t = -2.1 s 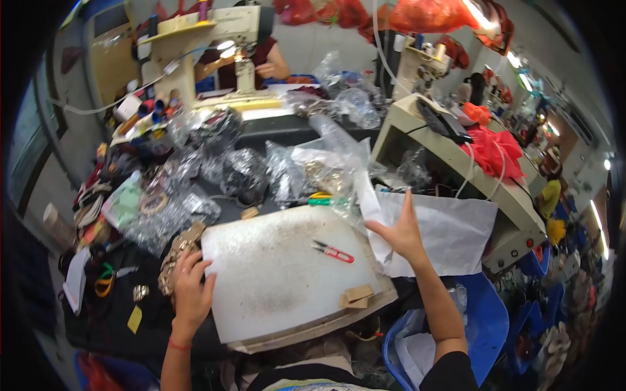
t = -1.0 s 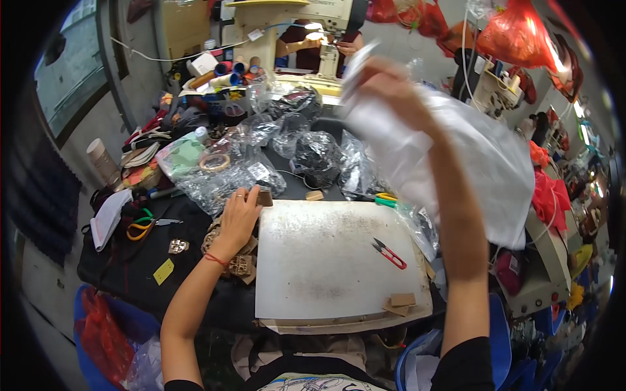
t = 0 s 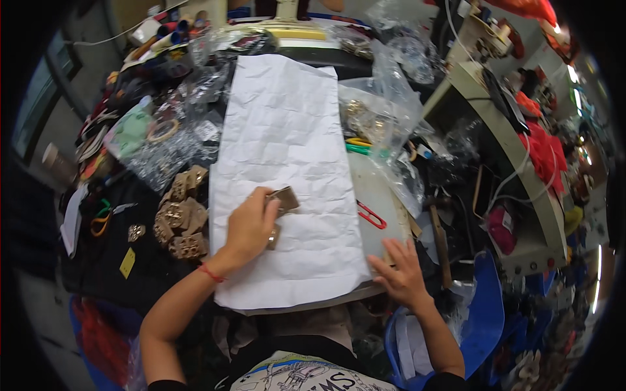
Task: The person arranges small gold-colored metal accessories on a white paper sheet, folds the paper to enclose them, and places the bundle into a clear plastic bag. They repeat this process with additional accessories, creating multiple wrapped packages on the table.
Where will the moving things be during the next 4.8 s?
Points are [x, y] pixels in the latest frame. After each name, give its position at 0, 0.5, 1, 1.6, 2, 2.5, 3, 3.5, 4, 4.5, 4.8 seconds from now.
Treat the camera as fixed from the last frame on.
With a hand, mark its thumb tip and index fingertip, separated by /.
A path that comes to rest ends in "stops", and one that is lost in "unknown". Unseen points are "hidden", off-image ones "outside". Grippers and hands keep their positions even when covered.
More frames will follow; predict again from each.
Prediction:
gold buckle on tan backing: [284, 200] [275, 208] [312, 249] [314, 248] [320, 247] [328, 245] [336, 243] [336, 243] [362, 236] [361, 241] [360, 244]
gold buckle on tan backing: [273, 237] [275, 240] [266, 242] [294, 252] hidden hidden hidden hidden [344, 240] [341, 239] [335, 242]
gold buckle on tan backing: hidden hidden [206, 248] [275, 254] [282, 256] [297, 251] [305, 250] [314, 248] [322, 246] stops
gold buckle on tan backing: hidden hidden hidden hidden [200, 242] [257, 256] [263, 259] [283, 253] [296, 245] [302, 248] [302, 250]
gold buckle on tan backing: hidden hidden hidden hidden hidden hidden hidden [260, 264] [275, 256] hidden hidden
left hand: [272, 203]/[267, 193] [276, 253]/[268, 224] [197, 255]/[200, 240] [268, 273]/[265, 241] [208, 262]/[208, 244] [252, 247]/[247, 230] [195, 225]/[197, 204] [249, 271]/[268, 252] [267, 266]/[284, 240] [304, 268]/[304, 223] [307, 267]/[305, 224]
right hand: [374, 279]/[370, 256] [293, 213]/[274, 191] [312, 246]/[307, 221] [317, 272]/[313, 226] [281, 278]/[263, 235] [285, 278]/[284, 233] [277, 281]/[264, 238] [291, 274]/[278, 237] [360, 247]/[365, 220] [338, 259]/[329, 222] [330, 241]/[322, 205]

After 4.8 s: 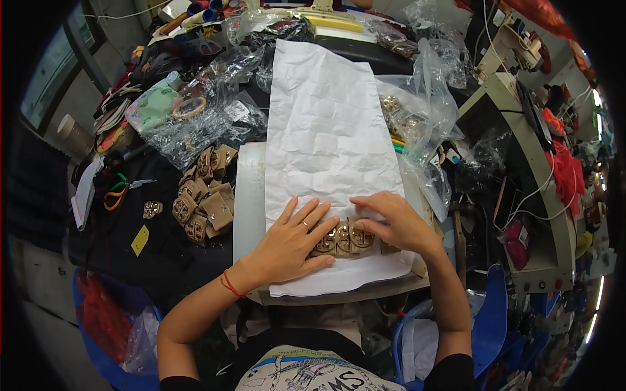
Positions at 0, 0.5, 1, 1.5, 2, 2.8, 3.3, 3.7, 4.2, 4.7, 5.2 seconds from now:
white paper sheet: [329, 164] [329, 164] [329, 164] [326, 161] [316, 161] [290, 166] [296, 168] [296, 168] [296, 168] [296, 168] [320, 165]
gold buckle on tan backing: [389, 244] [389, 244] [370, 242] hidden hidden hidden hidden [364, 246] [364, 246] [364, 246] hidden
gold buckle on tan backing: [362, 238] [361, 198] [358, 196] [358, 196] [355, 203] [365, 203] stops
gold buckle on tan backing: hidden hidden hidden hidden hidden hidden hidden hidden [220, 195] [286, 201] [286, 201]
left hand: [332, 261]/[334, 216] [330, 265]/[333, 220] [328, 271]/[332, 223] [282, 244]/[280, 230] [335, 264]/[345, 237] [335, 267]/[337, 238] [182, 212]/[177, 188] [309, 198]/[304, 176] [217, 200]/[223, 185] [247, 259]/[263, 234] [298, 280]/[307, 254]
right hand: [358, 236]/[353, 199] [379, 195]/[379, 167] [376, 255]/[374, 229] [400, 235]/[407, 231] [347, 209]/[351, 184] [363, 209]/[353, 191] [235, 197]/[218, 186] [344, 187]/[338, 178] [316, 218]/[301, 194] [374, 311]/[381, 268] [388, 235]/[393, 223]

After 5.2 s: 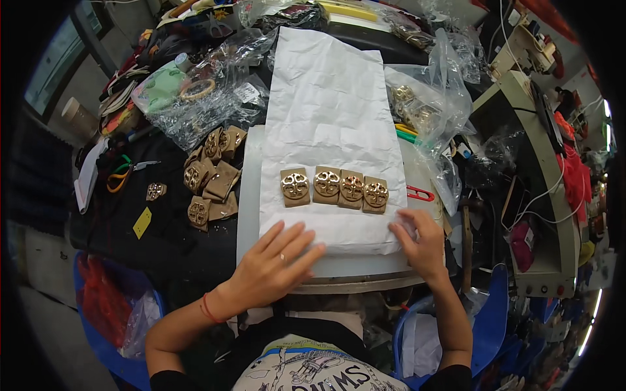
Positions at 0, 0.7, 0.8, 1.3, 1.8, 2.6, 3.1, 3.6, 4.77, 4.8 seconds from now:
white paper sheet: [331, 152] [331, 118] [329, 114] [322, 156] [322, 148] stops
gold buckle on tan backing: hidden hidden hidden hidden hidden hidden [298, 143] [310, 190] [324, 187] [324, 187]
gold buckle on tan backing: hidden hidden hidden hidden hidden hidden hidden [288, 171] [294, 190] [294, 190]
left hand: [302, 269]/[314, 242] [303, 164]/[301, 159] [304, 159]/[302, 158] [239, 201]/[236, 186] [207, 168]/[202, 159] [240, 155]/[241, 130] [292, 156]/[297, 142] [292, 186]/[292, 158] [301, 259]/[311, 221] [302, 258]/[311, 221]
right hand: [396, 227]/[402, 215] [368, 172]/[374, 163] [352, 175]/[360, 161] [346, 232]/[351, 195] [339, 222]/[341, 185] [372, 185]/[376, 166] [340, 170]/[342, 152] [310, 204]/[309, 165] [363, 252]/[355, 221] [363, 251]/[355, 220]

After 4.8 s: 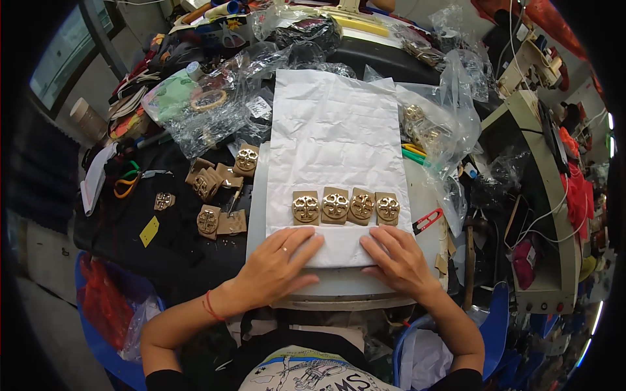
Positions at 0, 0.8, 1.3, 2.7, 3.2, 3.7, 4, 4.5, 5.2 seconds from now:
white paper sheet: [336, 168] [334, 145] [318, 175] [302, 199] [302, 199] [319, 201] [325, 196] [321, 183] [330, 177]
gold buckle on tan backing: [246, 159] [246, 159] [246, 159] [254, 156] [319, 176] [320, 177] [327, 179] [304, 172] [324, 183]
gold buckle on tan backing: hidden hidden hidden hidden [225, 177] [225, 177] [225, 177] [225, 177] [228, 157]
left hand: [311, 274]/[322, 239] [326, 187]/[319, 165] [265, 207]/[262, 175] [249, 158]/[241, 137] [313, 183]/[305, 159] [292, 198]/[287, 161] [298, 185]/[300, 172] [286, 164]/[280, 152] [242, 164]/[238, 155]
right hand: [370, 268]/[365, 238] [344, 213]/[357, 169] [345, 263]/[356, 206] [349, 192]/[344, 165] [356, 203]/[346, 171] [324, 202]/[314, 161] [325, 200]/[323, 168] [305, 196]/[301, 164] [332, 187]/[333, 168]

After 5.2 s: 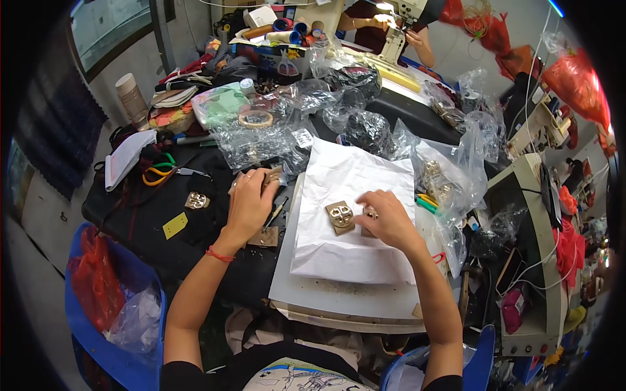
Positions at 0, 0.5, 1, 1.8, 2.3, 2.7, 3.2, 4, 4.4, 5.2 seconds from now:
white paper sheet: [354, 213] [354, 213] [354, 213] [353, 209] [354, 203] [349, 231] [347, 230] [342, 236] [344, 242] [344, 242]
gold buckle on tan backing: [271, 177] [328, 214] [333, 212] hidden hidden hidden hidden hidden hidden hidden
gold buckle on tan backing: [239, 229] [239, 229] [239, 229] [239, 229] [239, 229] [239, 229] [239, 229] [273, 198] [293, 179] [382, 226]
gold buckle on tan backing: [264, 237] [264, 237] [264, 237] [264, 237] [264, 237] [264, 237] [264, 237] hidden hidden [360, 221]
left hand: [280, 186]/[277, 177] [330, 222]/[331, 193] [330, 249]/[339, 227] [331, 220]/[316, 201] [332, 249]/[341, 205] [333, 289]/[335, 232] [329, 289]/[330, 240] [258, 234]/[259, 217] [281, 181]/[281, 181] [359, 229]/[362, 206]
right hand: [355, 221]/[358, 205] [365, 235]/[369, 201] [386, 259]/[392, 228] [386, 231]/[392, 216] [363, 256]/[380, 212] [358, 293]/[373, 239] [350, 295]/[360, 234] [352, 295]/[361, 241] [334, 214]/[341, 181] [380, 221]/[379, 209]

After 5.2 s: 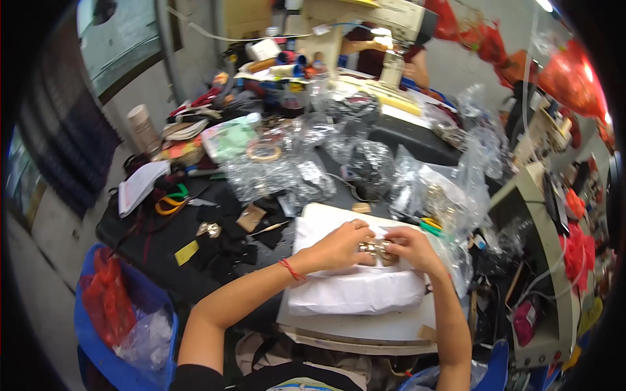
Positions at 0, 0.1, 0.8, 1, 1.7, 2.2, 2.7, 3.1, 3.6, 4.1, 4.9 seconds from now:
white paper sheet: [355, 272] [355, 272] [355, 272] [355, 272] [355, 272] [355, 272] [355, 272] [355, 272] [348, 257] [351, 243] [352, 263]
gold buckle on tan backing: [251, 217] [251, 217] [345, 230] [344, 256] [354, 251] [354, 249] [352, 250] [354, 250] [344, 247] hidden hidden
gold buckle on tan backing: hidden hidden hidden hidden hidden [211, 218] [254, 201] [326, 243] [317, 244] hidden hidden
left hand: [366, 256]/[369, 235] [335, 238]/[336, 224] [333, 228]/[347, 228] [336, 256]/[348, 247] [220, 222]/[217, 215] [219, 230]/[206, 208] [271, 215]/[260, 193] [324, 261]/[322, 232] [330, 287]/[335, 254] [340, 253]/[323, 228] [334, 281]/[344, 247]
right hand: [386, 248]/[386, 236] [392, 248]/[394, 236] [369, 266]/[365, 240] [368, 265]/[363, 239] [352, 266]/[358, 239] [351, 266]/[357, 238] [352, 265]/[355, 237] [390, 274]/[399, 245] [369, 286]/[379, 262] [374, 256]/[375, 228] [368, 284]/[360, 248]

